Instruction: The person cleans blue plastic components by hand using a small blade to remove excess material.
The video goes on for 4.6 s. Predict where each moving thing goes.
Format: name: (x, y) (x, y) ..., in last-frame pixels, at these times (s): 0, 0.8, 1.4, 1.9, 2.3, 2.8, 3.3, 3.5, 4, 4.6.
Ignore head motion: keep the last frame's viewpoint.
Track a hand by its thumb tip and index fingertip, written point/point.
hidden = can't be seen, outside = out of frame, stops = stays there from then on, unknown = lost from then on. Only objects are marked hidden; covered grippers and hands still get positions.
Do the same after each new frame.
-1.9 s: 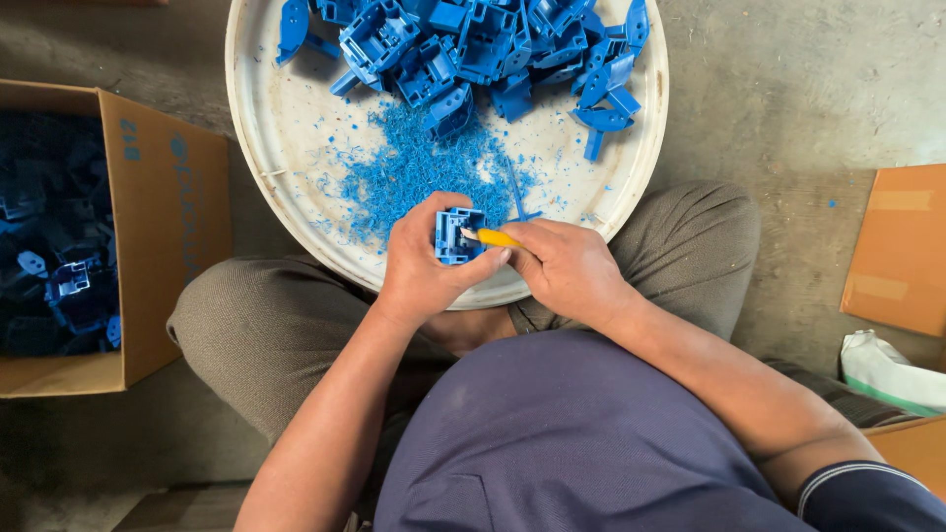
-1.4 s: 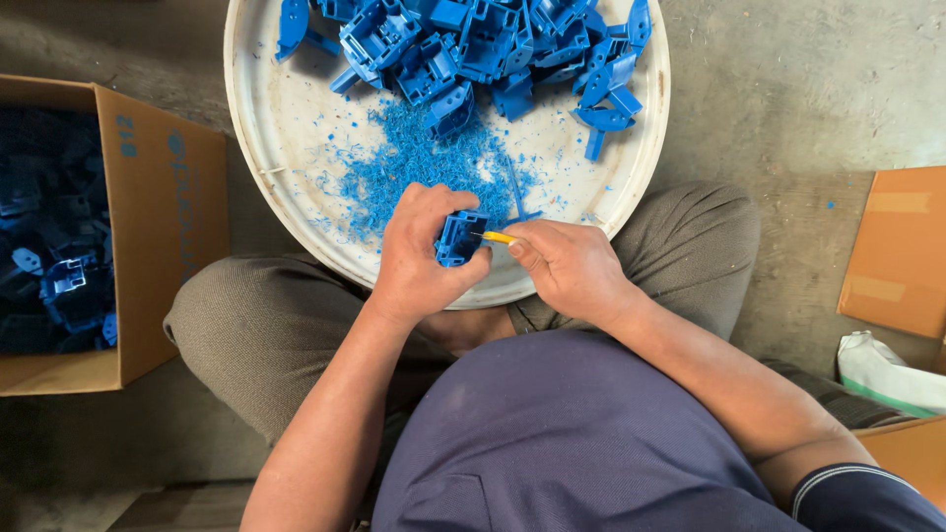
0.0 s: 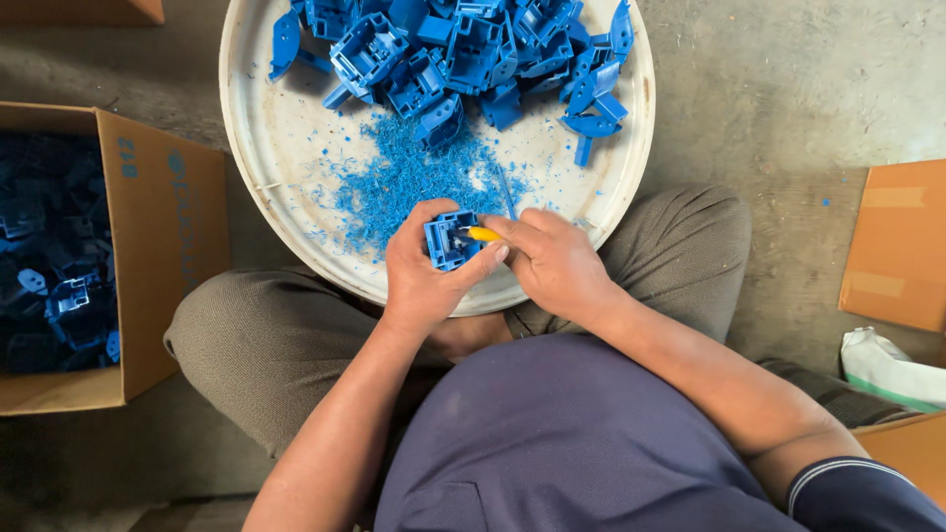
right hand: (507, 249)/(484, 220) (509, 249)/(501, 249) (509, 253)/(495, 243) (498, 249)/(492, 258) (512, 249)/(492, 226) stops

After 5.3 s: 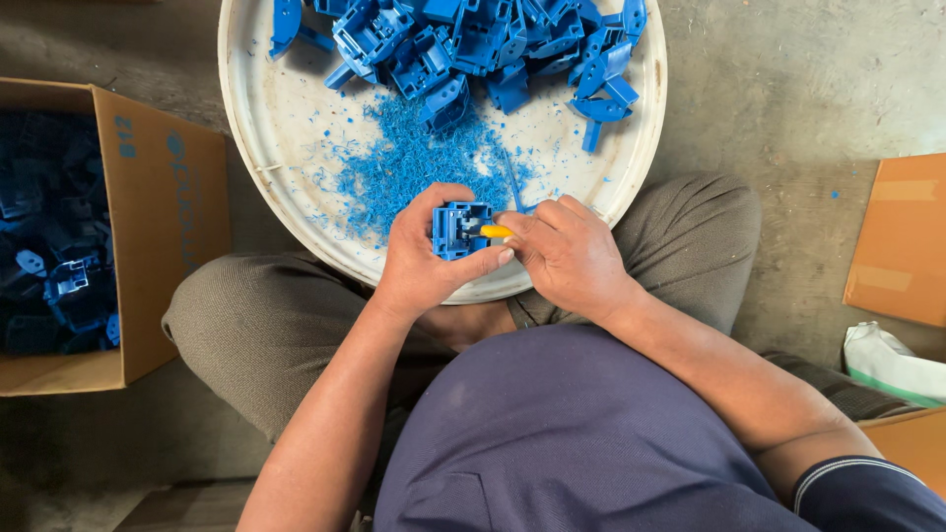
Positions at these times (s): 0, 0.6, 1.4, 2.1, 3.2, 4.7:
yellow utility knife: (497, 232) (494, 238) (487, 254) (500, 241) (501, 241) (524, 199)
blue plastic housing: (463, 231) (462, 235) (458, 240) (455, 232) (464, 233) (469, 209)
left hand: (506, 254)/(477, 211) (506, 258)/(477, 214) (484, 268)/(478, 222) (494, 279)/(474, 211) (511, 264)/(480, 209) (501, 234)/(460, 174)
right hand: (511, 244)/(500, 219) (513, 248)/(502, 232) (499, 268)/(497, 248) (507, 254)/(505, 229) (510, 254)/(500, 232) (499, 210)/(501, 197)

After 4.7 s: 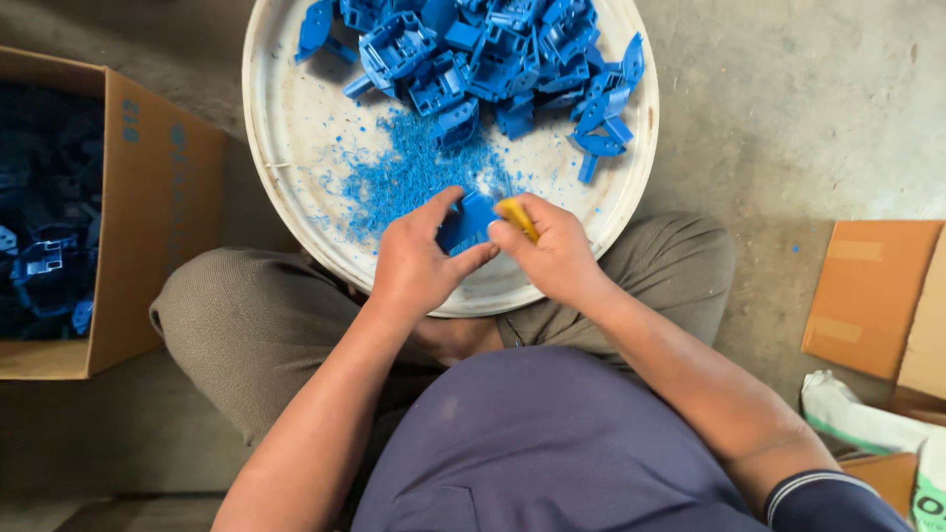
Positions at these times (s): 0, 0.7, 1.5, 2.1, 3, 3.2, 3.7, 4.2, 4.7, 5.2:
yellow utility knife: (519, 219) (502, 196) (481, 250) (487, 225) (513, 220) (508, 221) (506, 221) (579, 169) (470, 157) (536, 149)
blue plastic housing: (467, 225) (427, 215) (436, 226) (432, 219) (425, 211) (435, 223) (441, 234) outside hidden hidden
blue plastic housing: (457, 126) (457, 126) (457, 126) (457, 126) (457, 126) (457, 126) (457, 126) (457, 126) (477, 144) (498, 163)
left hand: (496, 250)/(460, 192) (441, 198)/(426, 189) (449, 207)/(444, 210) (438, 201)/(421, 196) (435, 200)/(413, 190) (452, 213)/(423, 201) (467, 231)/(442, 224) outside (423, 130)/(409, 124) (442, 134)/(434, 125)
right hand: (495, 228)/(497, 217) (507, 214)/(486, 206) (483, 253)/(483, 251) (488, 229)/(488, 219) (482, 244)/(486, 207) (475, 241)/(479, 222) (486, 233)/(485, 234) (556, 175)/(561, 168) (487, 169)/(466, 144) (508, 158)/(530, 153)

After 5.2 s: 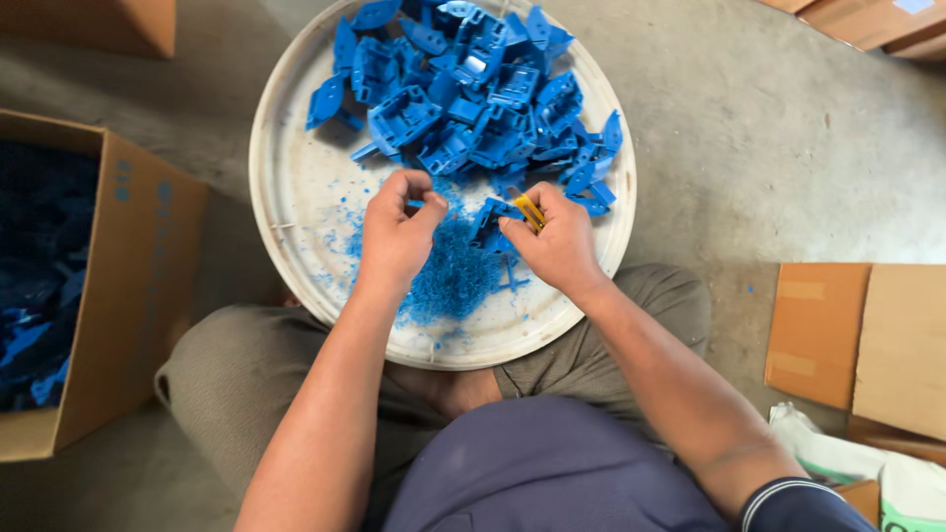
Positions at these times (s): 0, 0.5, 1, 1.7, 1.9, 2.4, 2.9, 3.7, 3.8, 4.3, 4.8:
yellow utility knife: (529, 211) (530, 222) (482, 217) (475, 226) (473, 231) (470, 236) (465, 254) (469, 241) (468, 246) stops
blue plastic housing: (497, 225) (510, 223) (448, 220) (453, 242) (454, 247) (455, 249) (447, 240) stops
left hand: (443, 198)/(434, 190) (430, 194)/(417, 187) (441, 197)/(453, 195) (438, 191)/(438, 213) (438, 199)/(443, 211) stops
right hand: (504, 219)/(523, 215) (518, 221)/(537, 221) (465, 227)/(472, 218) (431, 281)/(461, 216) (429, 285)/(466, 228) (430, 279)/(468, 239) (428, 273)/(467, 261) (429, 279)/(470, 247) (428, 277)/(472, 254) stops

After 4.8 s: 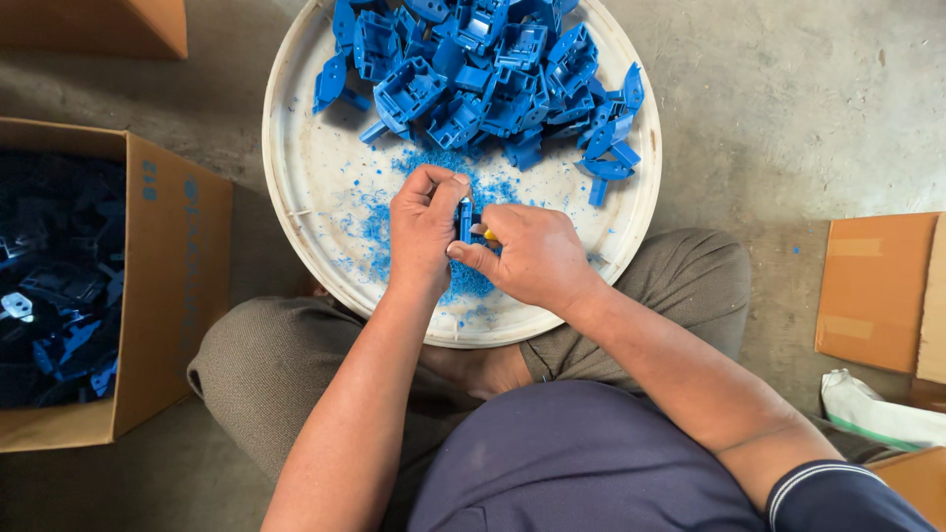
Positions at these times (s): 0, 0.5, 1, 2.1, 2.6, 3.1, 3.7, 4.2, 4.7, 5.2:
yellow utility knife: (489, 233) (503, 223) (509, 197) (503, 207) (500, 213) (494, 228) (510, 212) (503, 221) (490, 225) (479, 236)
blue plastic housing: (469, 225) (468, 216) (468, 211) (471, 215) (471, 218) (472, 222) (461, 201) (470, 201) (464, 223) (460, 219)
left hand: (460, 180)/(460, 188) (454, 172)/(457, 180) (444, 170)/(455, 194) (451, 169)/(461, 202) (453, 171)/(458, 208) (458, 172)/(462, 212) (440, 185)/(450, 194) (446, 202)/(453, 206) (439, 164)/(450, 196) (441, 159)/(441, 197)
right hand: (449, 256)/(490, 239) (469, 235)/(496, 234) (467, 246)/(502, 199) (457, 262)/(506, 212) (455, 263)/(501, 215) (456, 261)/(501, 235) (469, 235)/(505, 221) (467, 230)/(503, 232) (497, 215)/(487, 221) (479, 239)/(476, 227)

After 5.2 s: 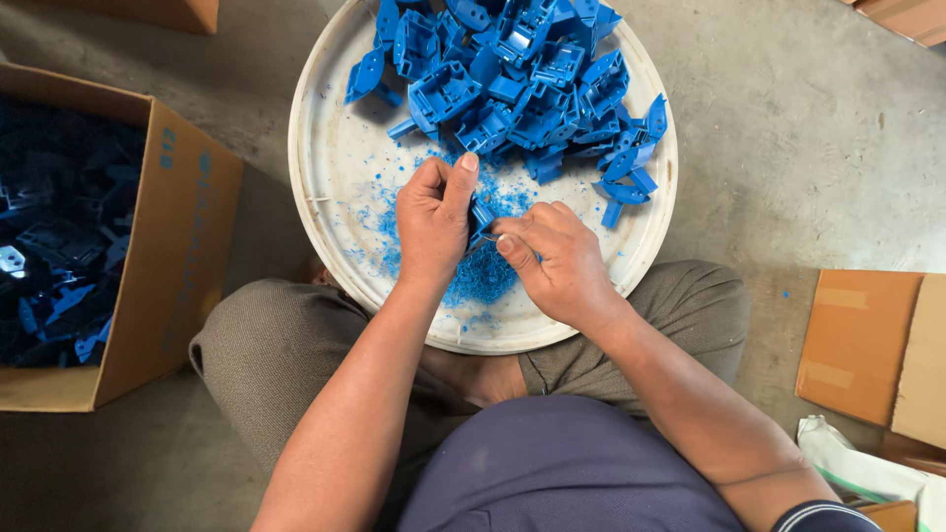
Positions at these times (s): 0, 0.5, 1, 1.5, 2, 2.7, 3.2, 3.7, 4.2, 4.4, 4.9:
yellow utility knife: (500, 239) (499, 239) (510, 233) (528, 210) (517, 218) (506, 229) (507, 232) (506, 248) (510, 240) (507, 248) (512, 236)
left hand: (469, 161)/(462, 199) (472, 160)/(461, 201) (474, 161)/(461, 204) (463, 160)/(470, 184) (487, 172)/(484, 195) (486, 168)/(480, 199) (474, 163)/(473, 197) (478, 162)/(477, 195) (478, 162)/(476, 196) (473, 161)/(472, 195) (433, 165)/(451, 179)
right hand: (500, 243)/(496, 231) (494, 242)/(497, 232) (491, 240)/(497, 217) (527, 213)/(516, 197) (474, 260)/(519, 223) (469, 267)/(505, 230) (470, 264)/(512, 239) (463, 265)/(512, 255) (465, 266)/(511, 248) (465, 265)/(513, 255) (476, 244)/(512, 250)

